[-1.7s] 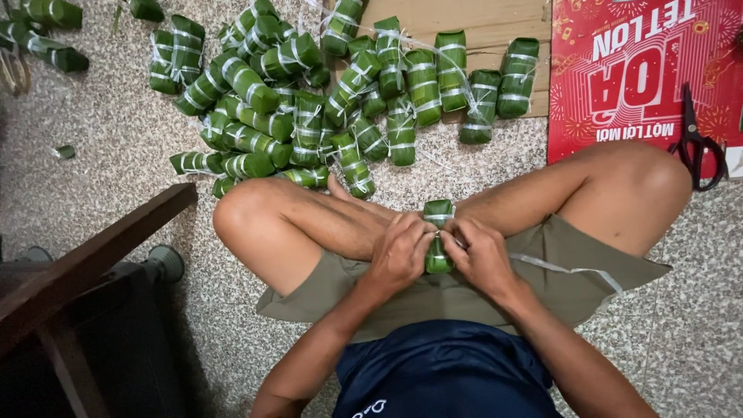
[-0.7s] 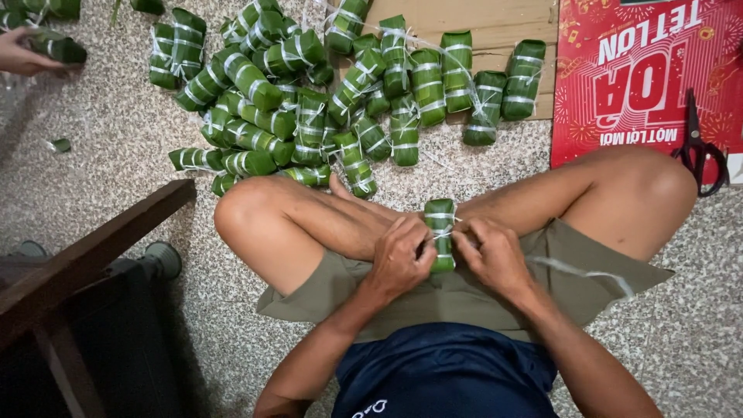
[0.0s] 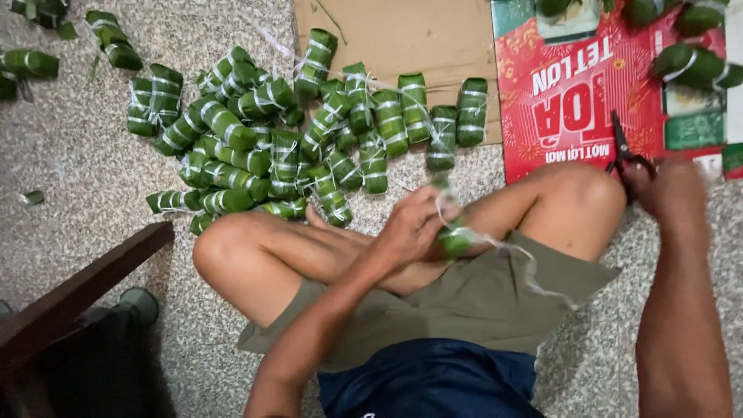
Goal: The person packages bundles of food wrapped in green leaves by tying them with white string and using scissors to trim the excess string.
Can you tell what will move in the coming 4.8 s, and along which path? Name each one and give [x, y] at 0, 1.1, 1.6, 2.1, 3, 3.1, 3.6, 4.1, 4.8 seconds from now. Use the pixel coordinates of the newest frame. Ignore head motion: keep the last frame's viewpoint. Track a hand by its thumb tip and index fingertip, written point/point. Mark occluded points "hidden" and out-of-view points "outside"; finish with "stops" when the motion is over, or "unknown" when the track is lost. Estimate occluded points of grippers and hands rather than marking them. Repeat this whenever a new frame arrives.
green leaf-wrapped bundle: [448, 218] [548, 97] [547, 96] [530, 114] stops
green leaf-wrapped bundle: [697, 67] [697, 67] [697, 67] [697, 67] [690, 78] [675, 79] [558, 184] [471, 266] [424, 199]
black scissors: [625, 157] [588, 123] [600, 120] [610, 172] [629, 198] stops
white plastic string: [517, 253] [505, 225] [507, 214] [509, 207] [609, 224] [597, 225] [507, 242] [474, 190] [451, 243]
left hand: [454, 214]/[462, 205] [573, 89]/[570, 96] [570, 80]/[573, 88] [557, 106]/[559, 89] [652, 97]/[671, 64] [656, 101]/[651, 89] [535, 192]/[543, 137] [441, 272]/[467, 201] [418, 221]/[411, 185]
right hand: [629, 161]/[646, 175] [584, 150]/[605, 115] [589, 147]/[619, 120] [612, 185]/[629, 163] [732, 211]/[703, 214] [729, 206]/[704, 207] [558, 177]/[553, 172] [466, 217]/[477, 238] [470, 268]/[459, 274]

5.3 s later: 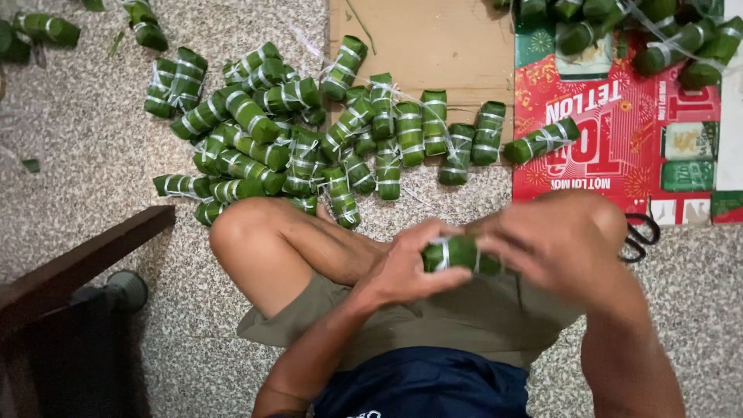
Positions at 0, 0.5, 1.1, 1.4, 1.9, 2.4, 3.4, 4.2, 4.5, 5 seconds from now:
green leaf-wrapped bundle: [462, 255] [490, 223] [558, 269] [577, 270] [604, 260] [611, 254] [591, 253] [604, 256] [591, 254] [596, 258]
white plastic string: [476, 253] [457, 251] [542, 249] [556, 257] [608, 273] [603, 263] [571, 253] [573, 282] [559, 273] [593, 271]
left hand: [464, 276]/[461, 244] [481, 250]/[472, 207] [567, 215]/[568, 224] [573, 216]/[574, 224] [620, 274]/[630, 268] [590, 277]/[608, 268] [581, 276]/[580, 269] [599, 262]/[600, 259] [571, 243]/[566, 239] [597, 261]/[605, 256]
right hand: [485, 245]/[496, 249] [485, 237]/[484, 227] [526, 282]/[555, 285] [545, 276]/[561, 293] [600, 262]/[588, 274] [620, 275]/[601, 273] [594, 271]/[591, 279] [605, 263]/[605, 270] [595, 266]/[601, 290] [597, 269]/[607, 295]

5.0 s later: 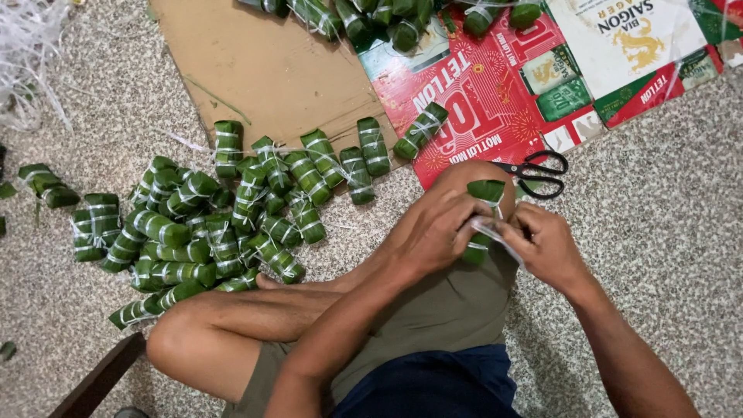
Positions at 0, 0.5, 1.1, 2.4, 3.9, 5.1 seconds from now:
green leaf-wrapped bundle: [479, 221] [484, 223] [476, 223] [482, 226] [495, 122] [499, 118]
black scissors: [521, 172] [521, 172] [521, 172] [521, 172] [548, 189] [554, 149]
white plastic string: [490, 230] [510, 222] [492, 209] [484, 227] [485, 99] hidden
left hand: [483, 222]/[486, 215] [500, 233]/[505, 227] [486, 219]/[485, 211] [483, 229]/[482, 225] [499, 106]/[503, 103] [386, 174]/[380, 164]
right hand: [496, 225]/[517, 244] [522, 230]/[512, 234] [485, 223]/[486, 215] [488, 227]/[487, 227] [546, 208]/[562, 200] [548, 150]/[563, 148]

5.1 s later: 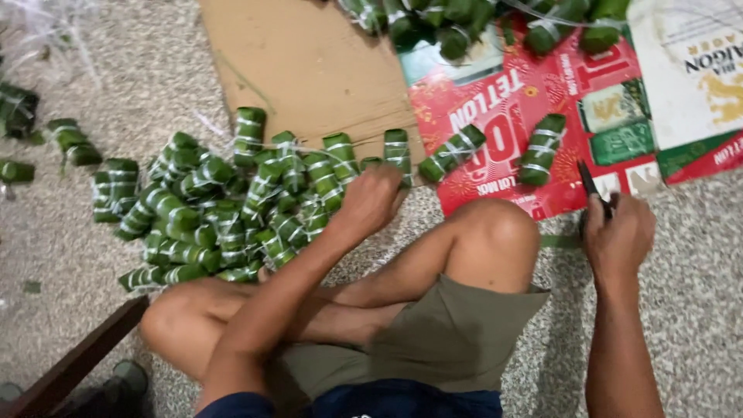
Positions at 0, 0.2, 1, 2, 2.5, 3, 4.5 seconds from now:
green leaf-wrapped bundle: [452, 153] [460, 149] [118, 205] [149, 150] stops
green leaf-wrapped bundle: [541, 150] [550, 143] [163, 203] [184, 164] stops
light green leaf-wrapped bundle: [365, 13] [365, 13] [365, 13] [365, 13] [358, 3] [350, 94] [348, 334]
black scissors: [596, 197] [596, 213] stops
long white plastic string: hidden hidden hidden [411, 210] [466, 219] [510, 225] [441, 247]
left hand: [404, 193]/[399, 181] [456, 169]/[439, 155] [119, 231]/[91, 235] [298, 162]/[300, 155] [371, 24]/[355, 35] [352, 98]/[366, 94] [338, 289]/[360, 272]
right hand: [589, 198]/[607, 198] [529, 154]/[568, 145] [234, 246]/[226, 213] unknown

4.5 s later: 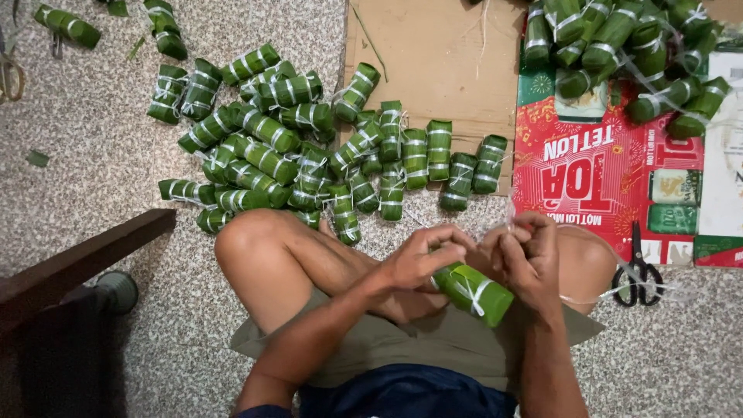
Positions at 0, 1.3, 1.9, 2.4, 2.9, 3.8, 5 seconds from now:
light green leaf-wrapped bundle: [471, 291] [307, 138] [248, 113] [248, 130] [470, 238] [451, 322] [451, 277]
long white plastic string: [580, 238] [467, 221] [490, 226] [484, 262] [540, 282] [481, 257] [544, 228]
left hand: [457, 250]/[474, 243] [268, 116]/[278, 123] [217, 104]/[219, 108] [217, 109]/[216, 121] [466, 230]/[470, 218] [435, 340]/[454, 301] [440, 294]/[440, 245]
right hand: [508, 237]/[517, 217] [722, 359]/[709, 359] outside unknown

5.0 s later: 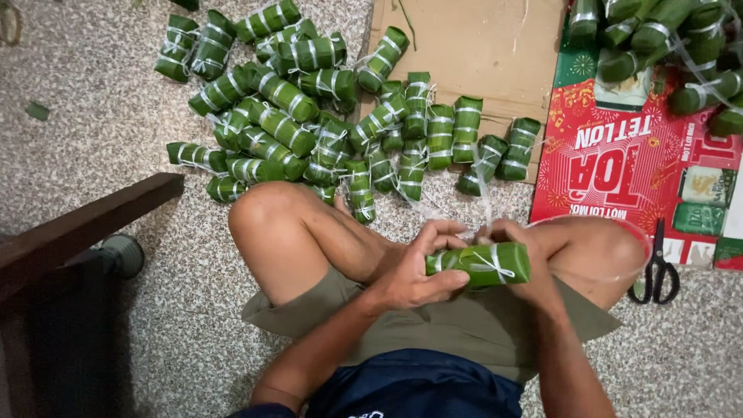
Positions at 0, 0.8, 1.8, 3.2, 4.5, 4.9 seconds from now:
light green leaf-wrapped bundle: [478, 265] [477, 276] [493, 275] [571, 280] [635, 283] [625, 281]
long white plastic string: [580, 221] [575, 216] [461, 225] [537, 271] [585, 298] [582, 312]
left hand: [464, 281]/[466, 230] [465, 283]/[484, 247] [496, 299]/[480, 265] [588, 231]/[578, 245] [621, 303]/[636, 303] [628, 290]/[640, 291]
right hand: [478, 249]/[478, 241] [482, 283]/[480, 271] [501, 271]/[500, 267] [539, 293]/[567, 322] [640, 313]/[626, 308] [643, 301]/[625, 310]

